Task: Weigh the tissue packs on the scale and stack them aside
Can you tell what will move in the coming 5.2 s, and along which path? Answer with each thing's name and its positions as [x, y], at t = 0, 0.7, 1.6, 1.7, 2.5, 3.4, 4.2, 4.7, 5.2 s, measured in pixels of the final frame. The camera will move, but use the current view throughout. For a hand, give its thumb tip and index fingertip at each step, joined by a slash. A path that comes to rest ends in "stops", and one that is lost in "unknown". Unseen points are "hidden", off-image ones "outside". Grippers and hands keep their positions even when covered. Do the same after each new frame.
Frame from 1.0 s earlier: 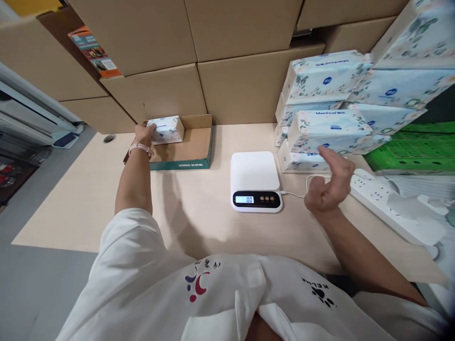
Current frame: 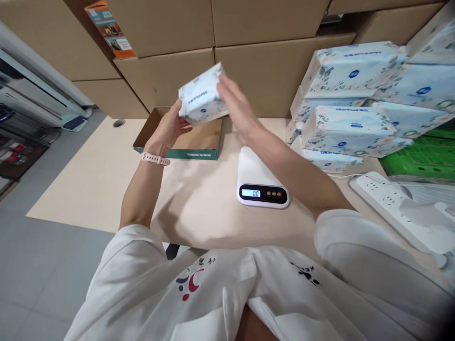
floral Manhua tissue pack: [203, 96] [271, 152] [271, 152] [271, 152] [271, 152] [271, 152] [414, 88] [384, 99] [384, 99]
floral Manhua tissue pack: [435, 36] [435, 36] [435, 36] [435, 36] [435, 36] [435, 36] [435, 36] [435, 36] [449, 35]
left hand: [186, 97]/[193, 110] [238, 160]/[240, 151] [212, 162]/[220, 159] [212, 162]/[220, 159] [212, 161]/[221, 163] [216, 160]/[225, 156] [355, 110]/[354, 81] outside/[381, 56] unknown

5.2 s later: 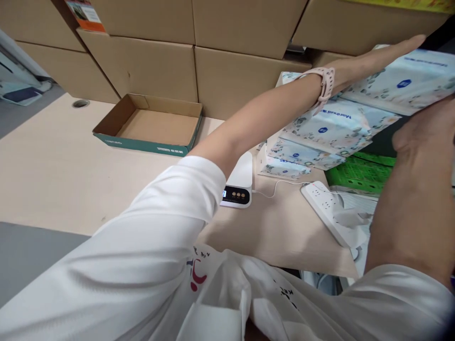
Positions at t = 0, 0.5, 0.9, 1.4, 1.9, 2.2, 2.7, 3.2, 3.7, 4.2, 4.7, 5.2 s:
floral Manhua tissue pack: [378, 80] [352, 81] [236, 158] stops

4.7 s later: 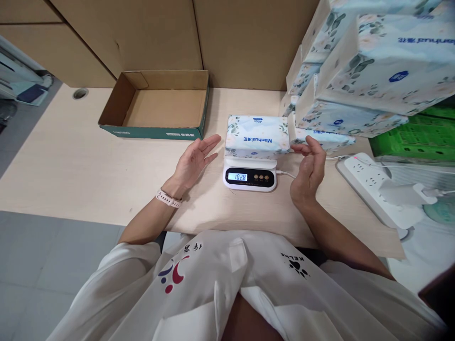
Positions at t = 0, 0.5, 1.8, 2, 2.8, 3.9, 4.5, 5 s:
floral Manhua tissue pack: [393, 63] [393, 63] [393, 63] [393, 63] [395, 66] [256, 136] stops
floral Manhua tissue pack: [257, 135] [257, 135] [147, 107] [137, 90] stops
left hand: [200, 136]/[219, 141] [208, 141]/[222, 140] [167, 108]/[163, 93] [162, 93]/[157, 86] [344, 37]/[365, 52] [202, 144]/[210, 139] [204, 147]/[210, 146] [206, 149]/[210, 146]
right hand: [306, 160]/[306, 137] [306, 158]/[298, 137] [191, 136]/[189, 131] [194, 137]/[189, 130] outside [337, 156]/[316, 142] [336, 152]/[309, 145] [336, 152]/[306, 146]

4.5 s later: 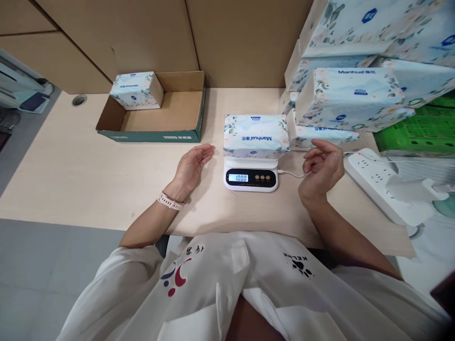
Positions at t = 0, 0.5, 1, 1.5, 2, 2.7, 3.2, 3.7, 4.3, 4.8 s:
floral Manhua tissue pack: [256, 135] [256, 135] [256, 135] [256, 135] [256, 135] [256, 135] [255, 137] [199, 98] [173, 107] [175, 97]
left hand: [204, 149]/[209, 147] [205, 151]/[209, 148] [206, 151]/[209, 148] [207, 151]/[209, 148] [207, 151]/[209, 148] [206, 151]/[209, 148] [217, 149]/[215, 136] [170, 107]/[162, 79] [172, 118]/[170, 91] [182, 110]/[161, 81]
right hand: [340, 149]/[311, 143] [339, 149]/[307, 144] [340, 149]/[307, 145] [333, 150]/[301, 147] [328, 149]/[304, 142] [325, 147]/[301, 142] [300, 152]/[290, 136] [213, 133]/[226, 93] [235, 158]/[230, 143] [343, 149]/[355, 129]

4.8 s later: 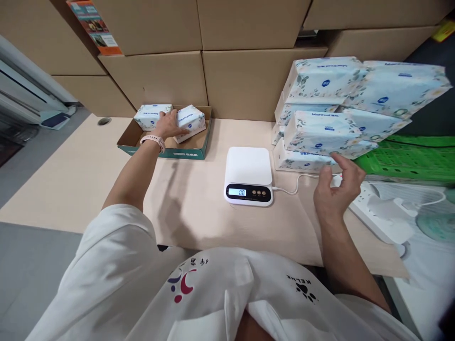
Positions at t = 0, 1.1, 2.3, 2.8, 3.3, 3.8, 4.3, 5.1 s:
floral Manhua tissue pack: [321, 132] [321, 132] [255, 157] stops
floral Manhua tissue pack: [188, 123] [198, 118] stops
left hand: [193, 133]/[178, 111] [200, 129]/[192, 109] [232, 169]/[242, 154] [203, 162]/[209, 166] [209, 163]/[207, 171] stops
right hand: [324, 169]/[332, 155] [327, 170]/[328, 159] [273, 177]/[271, 159] [321, 172]/[321, 156] [314, 170]/[304, 165] [310, 171]/[305, 165] [309, 171]/[304, 166] [307, 171]/[301, 167]

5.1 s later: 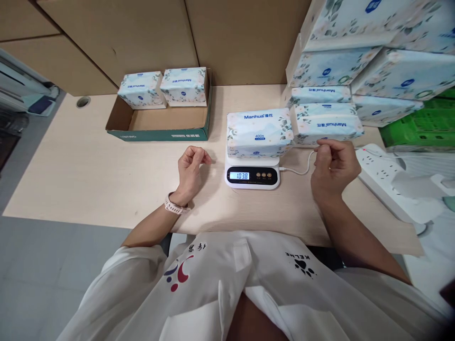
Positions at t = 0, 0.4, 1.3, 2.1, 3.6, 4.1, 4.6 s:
floral Manhua tissue pack: [259, 133] [259, 133] [186, 94] [123, 119] [133, 115] stops
left hand: [204, 143]/[204, 158] [211, 152]/[208, 144] [161, 90]/[159, 84] [167, 109]/[158, 96] [221, 150]/[221, 131] [204, 144]/[216, 142] [204, 144]/[216, 144]
right hand: [323, 147]/[315, 143] [315, 149]/[309, 142] [209, 129]/[213, 88] [319, 121]/[319, 101] [304, 144]/[298, 127] [344, 140]/[329, 125] [343, 141]/[324, 128]

